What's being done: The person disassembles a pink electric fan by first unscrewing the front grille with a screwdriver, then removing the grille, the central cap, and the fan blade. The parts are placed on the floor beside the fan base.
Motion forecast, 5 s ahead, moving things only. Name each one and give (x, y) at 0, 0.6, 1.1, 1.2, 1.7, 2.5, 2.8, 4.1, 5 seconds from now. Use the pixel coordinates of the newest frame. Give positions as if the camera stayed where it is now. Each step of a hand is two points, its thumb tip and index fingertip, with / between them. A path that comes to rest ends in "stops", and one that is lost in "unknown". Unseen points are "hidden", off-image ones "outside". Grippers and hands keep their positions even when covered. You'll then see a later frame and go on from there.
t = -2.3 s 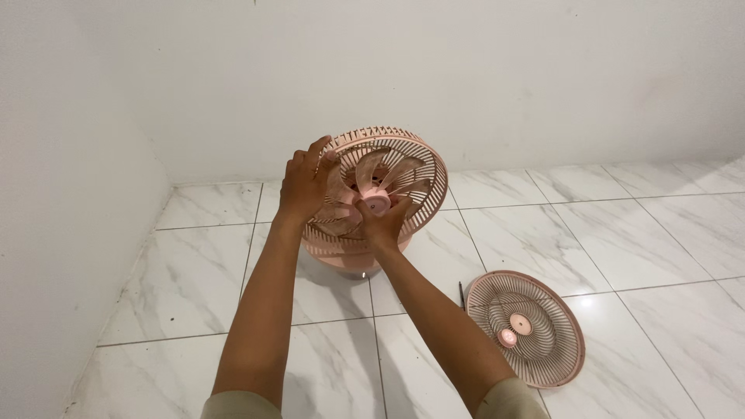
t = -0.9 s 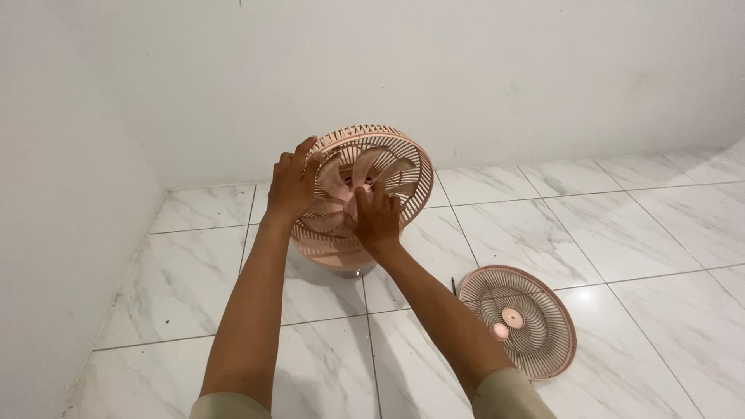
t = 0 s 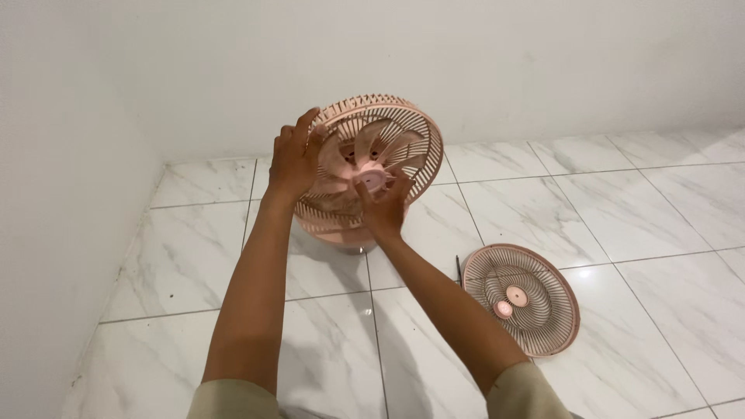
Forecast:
right hand: (355, 182)/(390, 168) (365, 186)/(355, 167) (349, 186)/(381, 163) (345, 184)/(380, 165) (346, 182)/(385, 166) (367, 196)/(376, 173) (373, 189)/(351, 174) (347, 183)/(386, 168) (368, 198)/(349, 176)

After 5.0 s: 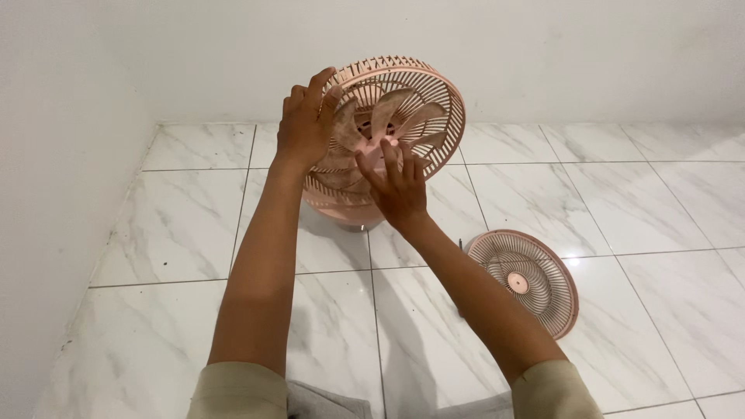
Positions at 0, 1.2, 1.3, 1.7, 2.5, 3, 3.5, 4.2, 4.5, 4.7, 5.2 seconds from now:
pink fan blade: (380, 155) (380, 157) (379, 157) (382, 158) (381, 157) (381, 155) (383, 161) (389, 168) (399, 173) (406, 183) (427, 208)
left hand: (338, 89)/(332, 72) (340, 93)/(333, 74) (341, 93)/(333, 74) (342, 94)/(335, 75) (342, 92)/(333, 74) (342, 93)/(334, 74) (343, 93)/(334, 74) (341, 93)/(334, 74) (344, 98)/(336, 77) (342, 99)/(334, 77) (412, 224)/(404, 193)
right hand: (379, 177)/(362, 152) (361, 168)/(398, 142) (360, 168)/(400, 143) (361, 166)/(402, 148) (386, 173)/(360, 159) (375, 172)/(377, 141) (362, 164)/(397, 142) (369, 171)/(408, 149) (380, 182)/(411, 149) (391, 200)/(412, 163) (414, 230)/(433, 185)

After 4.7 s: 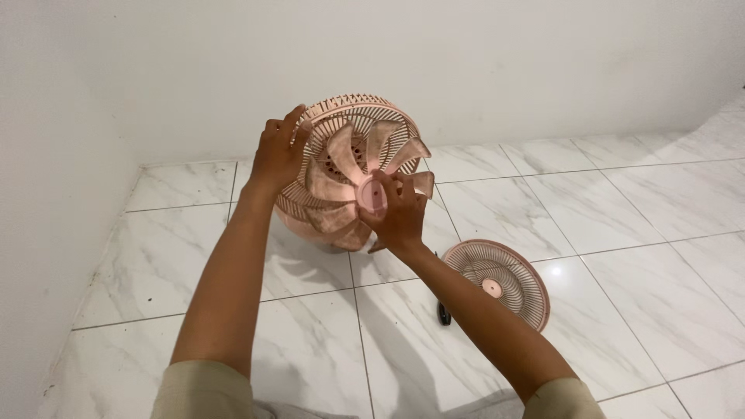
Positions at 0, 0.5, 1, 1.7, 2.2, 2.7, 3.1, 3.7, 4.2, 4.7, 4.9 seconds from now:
pink fan blade: (372, 192) (390, 210) (397, 223) (403, 220) (430, 231) (468, 248) (491, 262) (493, 284) (489, 292) (491, 289) (496, 303)
left hand: (308, 122)/(301, 104) (379, 226)/(368, 199) (380, 254)/(377, 215) (395, 250)/(381, 217) (424, 258)/(415, 226) (463, 268)/(458, 239) (481, 274)/(481, 250) (486, 293)/(486, 275) (483, 300)/(481, 283) (482, 298)/(479, 276) (483, 294)/(478, 273)
right hand: (360, 209)/(376, 174) (383, 233)/(395, 191) (392, 248)/(404, 215) (425, 227)/(433, 221) (451, 230)/(459, 235) (491, 250)/(498, 252) (511, 264)/(518, 265) (509, 294)/(517, 282) (504, 297)/(512, 285) (505, 300)/(516, 281) (504, 296)/(516, 277)

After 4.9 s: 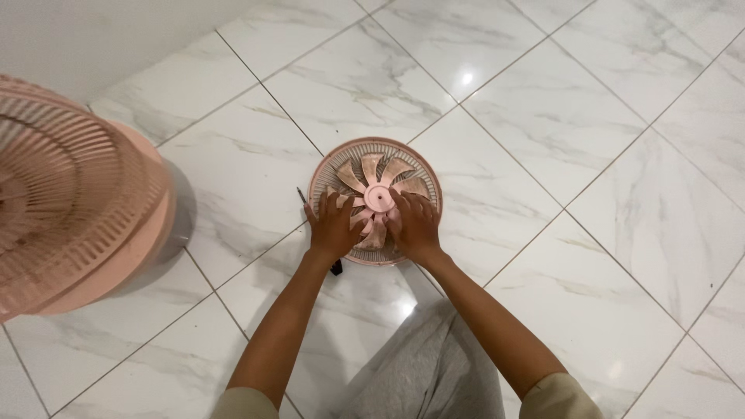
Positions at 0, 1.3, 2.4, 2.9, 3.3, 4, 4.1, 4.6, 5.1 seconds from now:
pink fan body with rear grille: (70, 198) (70, 198) (70, 198) (55, 193) (53, 200) (32, 221) stops
left hand: (364, 224)/(351, 198) (180, 326)/(130, 285) outside outside outside outside outside outside outside
right hand: (387, 221)/(394, 191) (244, 296)/(237, 236) (27, 146)/(86, 72) (35, 108)/(70, 114) (45, 122)/(98, 138) outside outside outside outside

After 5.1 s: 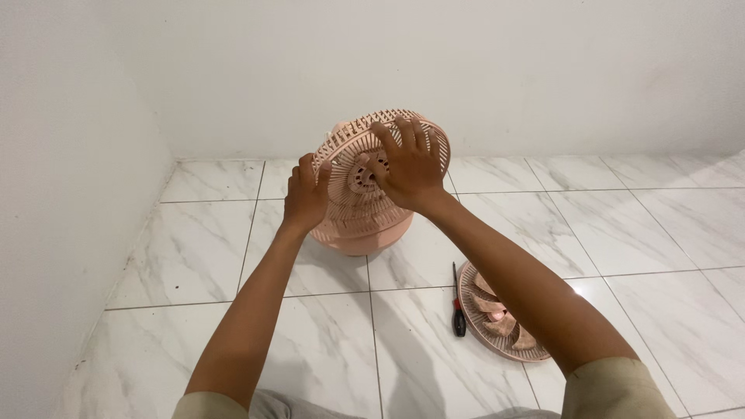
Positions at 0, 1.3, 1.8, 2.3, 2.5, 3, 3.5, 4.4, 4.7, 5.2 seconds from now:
pink fan body with rear grille: (369, 180) (367, 182) (365, 182) (361, 177) (358, 177) (361, 171) (370, 164) (375, 156) stops
left hand: (328, 162)/(315, 156) (330, 169)/(319, 158) (297, 207)/(307, 201) (308, 222)/(313, 218) (321, 225)/(331, 224) (327, 219)/(324, 214) (354, 166)/(327, 125) (366, 162)/(343, 126) (367, 161)/(343, 128) (364, 161)/(340, 135)
right hand: (363, 159)/(375, 126) (367, 152)/(377, 125) (365, 154)/(375, 125) (365, 147)/(380, 122) (369, 140)/(398, 106) (393, 145)/(412, 112) (427, 131)/(420, 94) (426, 107)/(422, 101) (434, 103)/(429, 99) (413, 138)/(419, 121)

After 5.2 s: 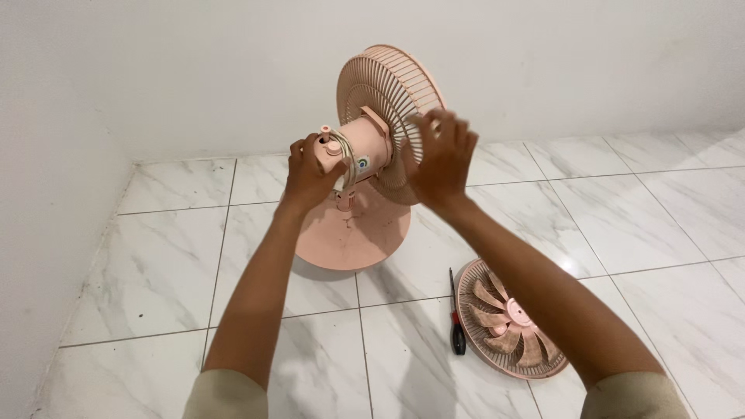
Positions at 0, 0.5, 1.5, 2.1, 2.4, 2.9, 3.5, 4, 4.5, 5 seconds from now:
pink fan body with rear grille: (365, 157) (367, 150) (331, 142) (324, 148) (317, 154) (323, 170) (322, 196) (326, 197) (341, 200) (346, 202)
left hand: (347, 166)/(317, 134) (336, 155)/(320, 138) (328, 171)/(320, 164) (273, 132)/(224, 103) (263, 143)/(224, 119) (272, 161)/(254, 166) (344, 189)/(341, 196) (304, 173)/(290, 152) (273, 155)/(250, 132) (268, 160)/(277, 139)
right hand: (407, 141)/(413, 119) (346, 181)/(355, 153) (328, 164)/(361, 138) (345, 172)/(365, 134) (348, 173)/(369, 131) (354, 186)/(369, 140) (340, 203)/(353, 145) (405, 186)/(380, 141) (436, 179)/(413, 134) (412, 175)/(422, 129)

